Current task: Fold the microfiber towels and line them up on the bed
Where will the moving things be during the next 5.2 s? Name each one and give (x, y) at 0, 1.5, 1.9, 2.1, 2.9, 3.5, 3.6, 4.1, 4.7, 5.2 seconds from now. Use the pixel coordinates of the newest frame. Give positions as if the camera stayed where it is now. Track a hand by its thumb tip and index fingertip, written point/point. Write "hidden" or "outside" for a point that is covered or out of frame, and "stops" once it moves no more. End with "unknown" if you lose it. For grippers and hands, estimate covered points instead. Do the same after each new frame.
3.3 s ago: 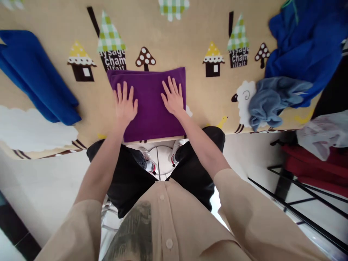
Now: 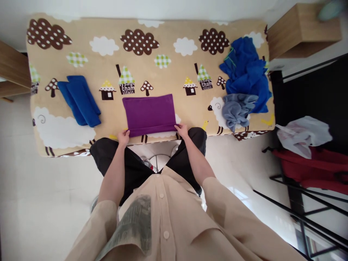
purple microfiber towel: (151, 117) (150, 115) (151, 119) (151, 118) (152, 119) (152, 117) (151, 118) (152, 118) (152, 125) (152, 125)
left hand: (129, 131)/(128, 131) (134, 134)/(134, 126) (133, 139)/(134, 131) (131, 137)/(132, 132) (130, 132)/(130, 132) (139, 134)/(138, 127) (144, 136)/(144, 128) (137, 135)/(137, 127) (132, 141)/(136, 134) (130, 141)/(134, 135)

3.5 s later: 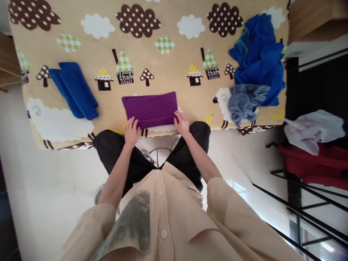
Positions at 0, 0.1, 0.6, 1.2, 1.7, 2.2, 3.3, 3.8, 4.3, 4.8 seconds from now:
purple microfiber towel: (152, 110) (151, 110) (151, 111) (151, 118) (152, 119) (153, 120) (153, 119) (152, 118) (152, 113) (151, 113)
left hand: (138, 128)/(137, 120) (143, 131)/(144, 122) (136, 129)/(136, 120) (131, 135)/(135, 128) (129, 135)/(133, 129) (128, 128)/(128, 128) (142, 134)/(144, 124) (133, 128)/(136, 122) (127, 115)/(127, 116) (124, 113)/(122, 111)
right hand: (175, 119)/(174, 113) (170, 124)/(166, 118) (172, 123)/(167, 116) (177, 128)/(171, 123) (179, 127)/(173, 122) (176, 121)/(178, 122) (170, 128)/(163, 121) (177, 120)/(170, 115) (174, 109)/(174, 108) (178, 104)/(181, 100)

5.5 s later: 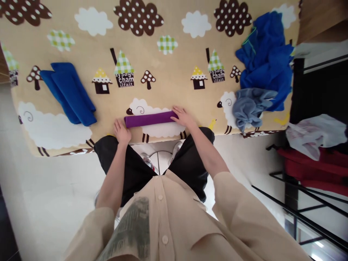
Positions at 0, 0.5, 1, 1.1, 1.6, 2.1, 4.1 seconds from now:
purple microfiber towel: (151, 119) (152, 119) (147, 114) (136, 108) (73, 85) (77, 96) (72, 93)
left hand: (129, 129)/(121, 120) (138, 123)/(142, 121) (127, 106)/(126, 103) (119, 98)/(117, 94) (38, 88)/(34, 69) (57, 98)/(39, 85) unknown
right hand: (172, 118)/(171, 109) (171, 119)/(170, 112) (170, 124)/(168, 118) (162, 124)/(161, 118) (104, 120)/(107, 114) (93, 118)/(97, 111) (147, 123)/(146, 111)

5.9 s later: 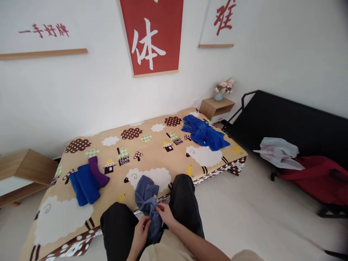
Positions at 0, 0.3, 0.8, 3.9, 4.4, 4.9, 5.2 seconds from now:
gray-blue microfiber towel: (148, 204) (148, 203) (146, 212) (117, 198) (141, 176) (149, 165) (146, 147)
left hand: (151, 220)/(151, 221) (146, 218)/(147, 219) (127, 219)/(131, 220) unknown
right hand: (152, 205)/(152, 210) (153, 206)/(155, 210) (157, 200)/(158, 207) (192, 150)/(191, 153) (205, 144)/(208, 148) (191, 138)/(192, 137) (194, 130)/(195, 130)

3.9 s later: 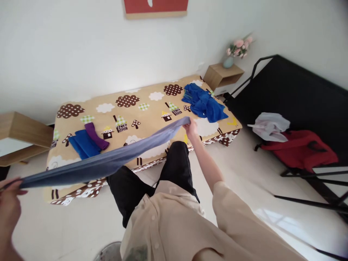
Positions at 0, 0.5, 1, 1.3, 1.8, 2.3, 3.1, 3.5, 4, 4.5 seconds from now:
gray-blue microfiber towel: (117, 158) (139, 142) (146, 132) (143, 114) (149, 132) (152, 136) stops
right hand: (191, 116)/(189, 119) (205, 110)/(207, 114) (190, 105)/(192, 103) (195, 96)/(196, 96) (187, 128)/(189, 128) (182, 138)/(181, 138) (173, 155)/(176, 144) (173, 157)/(178, 144) (172, 155)/(177, 144) (170, 156)/(172, 145)

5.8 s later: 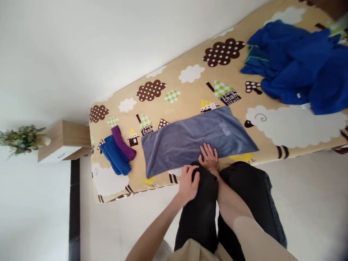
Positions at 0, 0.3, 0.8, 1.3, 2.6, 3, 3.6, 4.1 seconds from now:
gray-blue microfiber towel: (191, 141) (191, 141) (191, 140) (191, 140) (182, 141) stops
left hand: (197, 173)/(198, 167) (149, 143)/(151, 139) (144, 137)/(144, 137) (142, 132)/(140, 128) (184, 161)/(181, 151) stops
right hand: (201, 156)/(201, 146) (201, 156)/(201, 146) (201, 155)/(200, 145) (201, 154)/(201, 145) (219, 128)/(219, 125) (225, 102)/(226, 106) (211, 119)/(213, 111) (198, 150)/(196, 141)

